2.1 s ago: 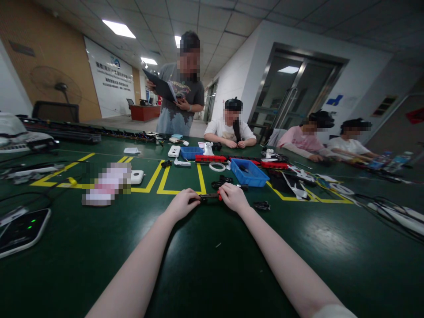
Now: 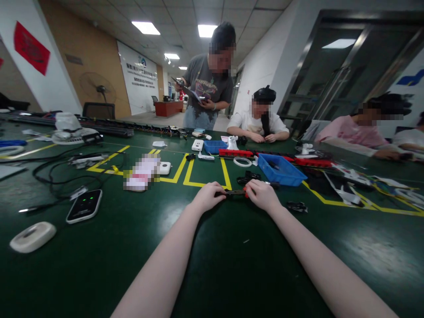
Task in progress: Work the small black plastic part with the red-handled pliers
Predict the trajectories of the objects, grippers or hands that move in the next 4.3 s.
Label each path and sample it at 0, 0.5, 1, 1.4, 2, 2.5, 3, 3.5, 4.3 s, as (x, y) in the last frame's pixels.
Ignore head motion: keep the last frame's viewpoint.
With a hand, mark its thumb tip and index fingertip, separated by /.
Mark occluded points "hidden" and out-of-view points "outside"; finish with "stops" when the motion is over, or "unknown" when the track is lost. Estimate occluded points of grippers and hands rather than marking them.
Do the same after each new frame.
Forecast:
left hand: (225, 196)/(227, 196) (225, 196)/(227, 195) (225, 196)/(226, 196) (225, 197)/(228, 195) (227, 199)/(228, 196) (232, 206)/(226, 198) (233, 203)/(226, 191) (226, 201)/(227, 195) (231, 202)/(228, 194)

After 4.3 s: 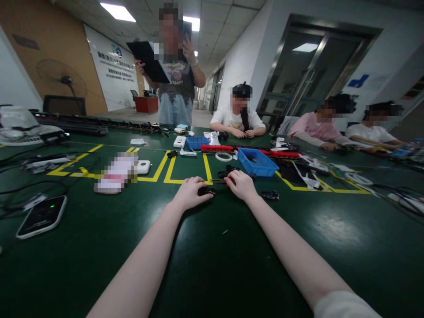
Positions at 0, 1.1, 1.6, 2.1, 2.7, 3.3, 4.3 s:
right hand: (225, 177)/(228, 180) (219, 187)/(227, 184) stops

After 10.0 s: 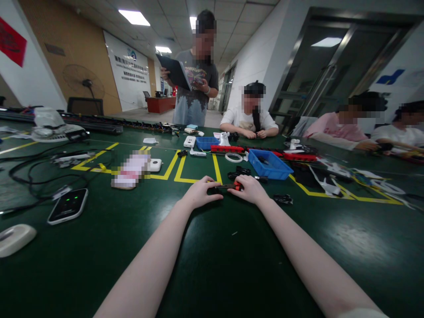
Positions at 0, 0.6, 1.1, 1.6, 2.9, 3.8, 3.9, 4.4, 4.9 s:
red-handled pliers: (237, 186) (236, 187) (235, 188) (235, 188) (235, 186) (250, 193) (251, 192) (253, 195) (250, 202)
left hand: (222, 197)/(222, 185) (218, 196)/(223, 187) (214, 192)/(221, 189) (212, 188)/(221, 188) (231, 163)/(232, 167) unknown
right hand: (229, 189)/(237, 187) (229, 190)/(237, 189) (228, 192)/(236, 190) (228, 192)/(236, 190) (229, 189)/(235, 184) (247, 204)/(257, 191) (247, 205)/(258, 193) (254, 206)/(258, 198) (251, 210)/(257, 201)

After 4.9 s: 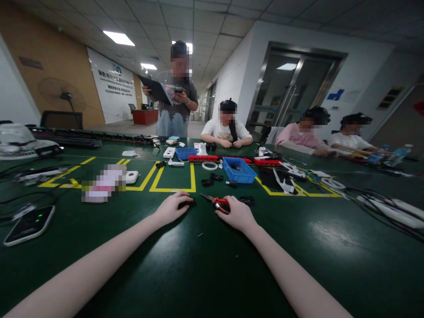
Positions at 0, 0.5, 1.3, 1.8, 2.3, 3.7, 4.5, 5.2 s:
red-handled pliers: (217, 203) (203, 217) (203, 213) (199, 218) (199, 218) (199, 218) (198, 216) (201, 214)
small black plastic part: (187, 203) (182, 211) (177, 209) (174, 211) stops
left hand: (188, 205)/(194, 201) (183, 215)/(184, 213) (181, 214)/(181, 213) (177, 217)/(178, 214) (177, 217)/(178, 214) (177, 219)/(182, 207) (176, 219)/(181, 214) (173, 218)/(173, 218)
right hand: (218, 210)/(223, 202) (207, 226)/(205, 204) (209, 225)/(208, 205) (204, 230)/(204, 211) (203, 231)/(204, 213) (204, 230)/(202, 210) (204, 225)/(200, 206) (207, 222)/(204, 203)

